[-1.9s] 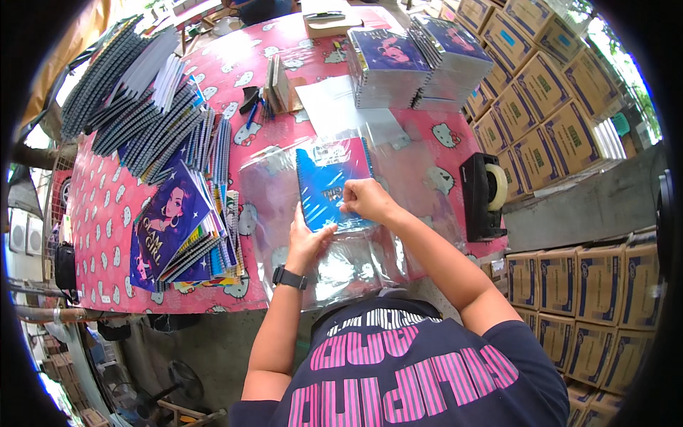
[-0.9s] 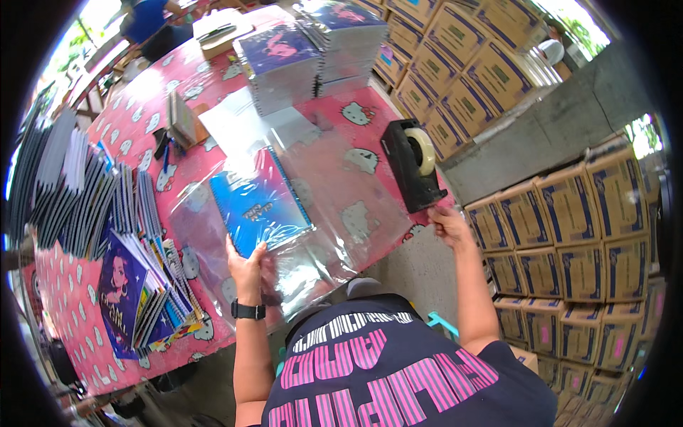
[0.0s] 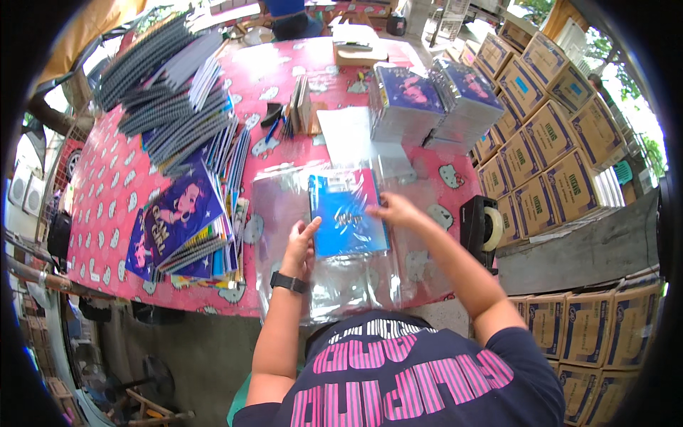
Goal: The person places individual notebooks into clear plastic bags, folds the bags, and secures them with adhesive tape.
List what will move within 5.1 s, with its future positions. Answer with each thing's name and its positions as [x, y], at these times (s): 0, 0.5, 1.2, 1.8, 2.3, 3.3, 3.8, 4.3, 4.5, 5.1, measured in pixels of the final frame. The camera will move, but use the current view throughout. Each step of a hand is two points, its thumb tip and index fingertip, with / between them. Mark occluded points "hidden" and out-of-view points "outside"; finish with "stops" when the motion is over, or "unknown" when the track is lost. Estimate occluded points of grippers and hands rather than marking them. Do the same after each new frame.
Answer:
plastic-wrapped notebook bundle: [348, 212] [400, 150] [404, 73] stops
bundle of spiral notebooks: [181, 213] [181, 213] [181, 213] [178, 225] [210, 218] [347, 242] [344, 224] [340, 227] [342, 227] [347, 222]
left hand: [326, 228]/[311, 221] [375, 160]/[405, 145] [321, 205]/[320, 181] [144, 269]/[124, 269] [224, 247]/[194, 234] [340, 273]/[331, 249] [335, 221]/[332, 224] [322, 218]/[312, 225] [317, 217]/[309, 228] [347, 235]/[301, 212]
right hand: [363, 215]/[373, 197] [454, 153]/[426, 155] [389, 107]/[397, 81] [221, 203]/[224, 210] [244, 213]/[237, 222] [364, 268]/[372, 228] [409, 212]/[419, 198] [418, 212]/[422, 208] [425, 232]/[432, 232] [343, 280]/[342, 251]

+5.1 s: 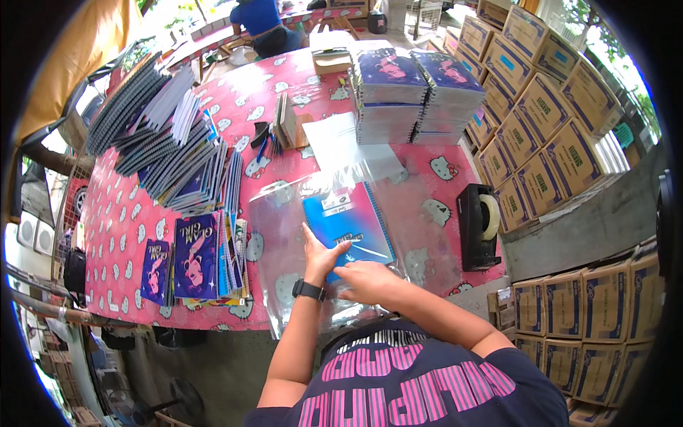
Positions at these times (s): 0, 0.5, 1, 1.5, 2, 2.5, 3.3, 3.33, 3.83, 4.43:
clear plastic wrapping sheet: [350, 246] [348, 247] [337, 248] [338, 243] [334, 244] [335, 239] [336, 243] [336, 243] [346, 241] [346, 243]
left hand: [348, 241]/[302, 223] [346, 242]/[309, 224] [339, 236]/[304, 227] [283, 243]/[266, 232] [307, 238]/[309, 240] [281, 242]/[267, 233] [305, 244]/[284, 229] [296, 247]/[276, 231] [346, 225]/[328, 199] [291, 185]/[294, 189]
right hand: [347, 286]/[343, 257] [393, 246]/[392, 242] [355, 238]/[362, 210] [347, 239]/[349, 210] unknown

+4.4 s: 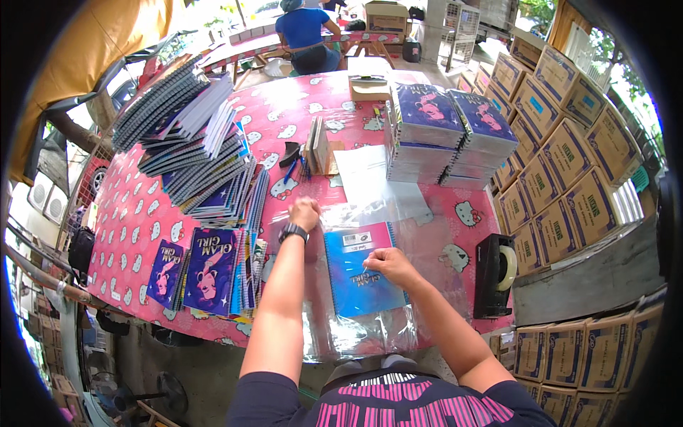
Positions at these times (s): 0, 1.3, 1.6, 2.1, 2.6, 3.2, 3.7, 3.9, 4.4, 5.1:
strip of clear tape: hidden hidden hidden [499, 298] [466, 331] [380, 275] hidden hidden hidden hidden
left hand: [315, 210]/[317, 214] [358, 285]/[361, 260] [365, 280]/[365, 255] unknown
right hand: [364, 262]/[367, 267] [357, 294]/[358, 247] [360, 297]/[356, 282] [498, 301]/[498, 304] [475, 328]/[472, 331] [387, 281]/[409, 270] [394, 294]/[405, 283] [416, 279]/[413, 276] [374, 225]/[374, 221] [356, 223]/[357, 220]

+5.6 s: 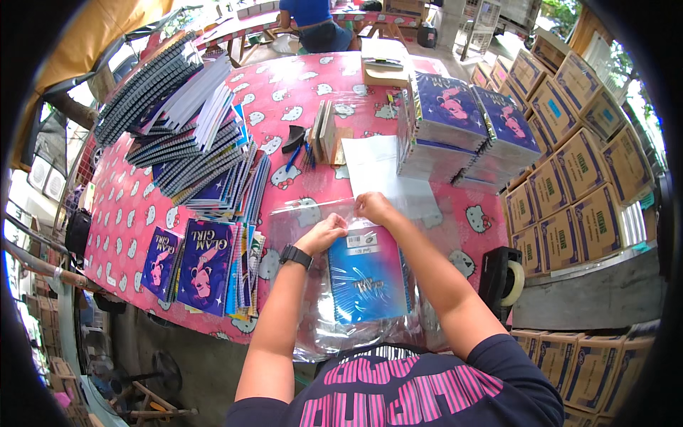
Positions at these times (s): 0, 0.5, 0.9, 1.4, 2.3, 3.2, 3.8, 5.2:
bundle of spiral notebooks: [368, 273] [369, 272] [367, 272] [371, 274] [371, 271] [371, 272] [370, 271] [347, 246]
clear plastic wrapping sheet: [368, 276] [368, 278] [367, 281] [370, 283] [371, 280] [371, 282] [370, 280] [344, 239]
strip of clear tape: hidden hidden hidden [507, 311] [506, 326] [474, 319] [373, 232] hidden
left hand: [349, 230]/[349, 226] [346, 233]/[331, 227] [363, 253]/[359, 235] [358, 249]/[357, 238] [361, 251]/[361, 239] [356, 249]/[357, 238] [362, 247]/[360, 234] [335, 284]/[283, 214]
right hand: [355, 217]/[359, 208] [356, 240]/[358, 230] [459, 275]/[456, 269] [509, 312]/[506, 314] [499, 336]/[496, 339] [484, 320]/[480, 322] [370, 240]/[395, 227] [374, 270]/[375, 216]

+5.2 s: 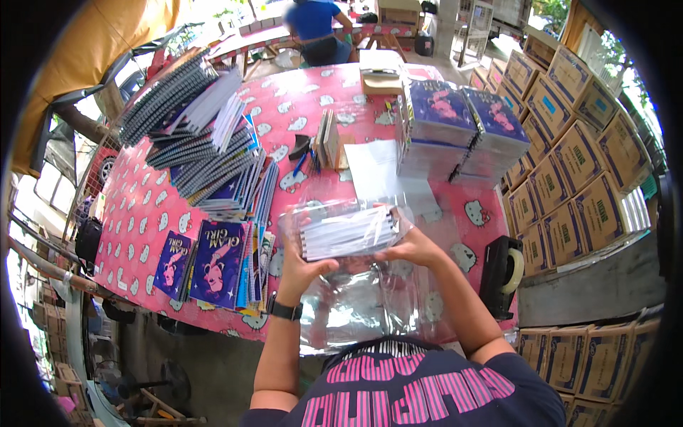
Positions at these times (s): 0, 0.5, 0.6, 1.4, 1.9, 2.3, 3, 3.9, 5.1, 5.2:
bundle of spiral notebooks: [350, 235] [355, 244] [352, 245] [343, 241] [344, 243] [355, 240] [361, 247] [356, 238] [349, 246] [348, 246]
clear plastic wrapping sheet: [348, 228] [355, 234] [352, 238] [341, 232] [341, 237] [354, 234] [361, 242] [354, 231] [348, 238] [347, 239]
strip of clear tape: hidden hidden hidden hidden hidden hidden [500, 318] [354, 220] hidden hidden
left hand: [340, 268]/[291, 208] [347, 265]/[341, 247] [347, 258]/[340, 248] [321, 268]/[310, 229] [351, 291]/[345, 236] [343, 281]/[347, 232] [334, 280]/[342, 229] [345, 287]/[353, 234] [340, 248]/[334, 223] [331, 244]/[329, 234]
right hand: [376, 258]/[376, 209] [395, 147]/[395, 141] [423, 150]/[422, 152] [385, 274]/[353, 245] [366, 255]/[347, 222] [452, 226]/[453, 212] [498, 326]/[497, 329] [356, 227]/[382, 201] [364, 249]/[353, 223] [363, 236]/[355, 223]

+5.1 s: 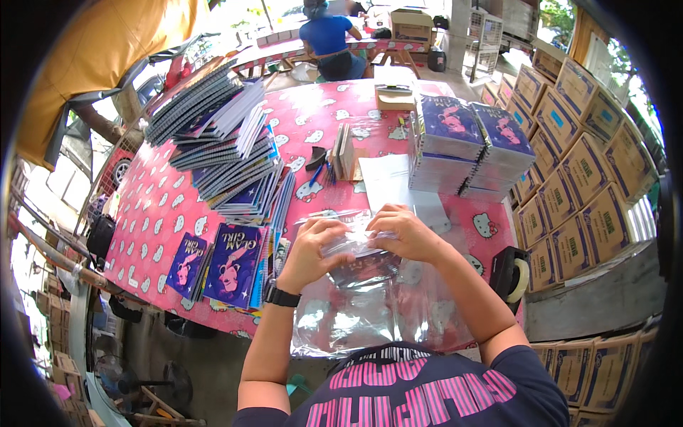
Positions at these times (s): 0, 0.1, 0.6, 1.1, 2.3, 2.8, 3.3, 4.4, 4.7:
bundle of spiral notebooks: [361, 253] [359, 253] [359, 250] [362, 247] [361, 249] [364, 250] [367, 257] [370, 263] [369, 264]
clear plastic wrapping sheet: [360, 246] [358, 247] [358, 243] [359, 241] [361, 244] [364, 243] [367, 260] stops
strip of clear tape: hidden hidden hidden hidden hidden hidden hidden [517, 308] [508, 336]
left hand: [352, 254]/[347, 231] [343, 251]/[341, 241] [348, 240]/[343, 220] [350, 223]/[349, 217] [345, 235]/[340, 216] [348, 228]/[343, 220] [356, 288]/[355, 285] [354, 297]/[340, 272] [352, 296]/[340, 272]
right hand: [374, 256]/[365, 231] [374, 244]/[367, 232] [375, 234]/[376, 229] [361, 219]/[367, 211] [365, 232]/[379, 229] [359, 223]/[369, 217] [374, 288]/[378, 284] [519, 311]/[516, 314] [507, 336]/[505, 340]

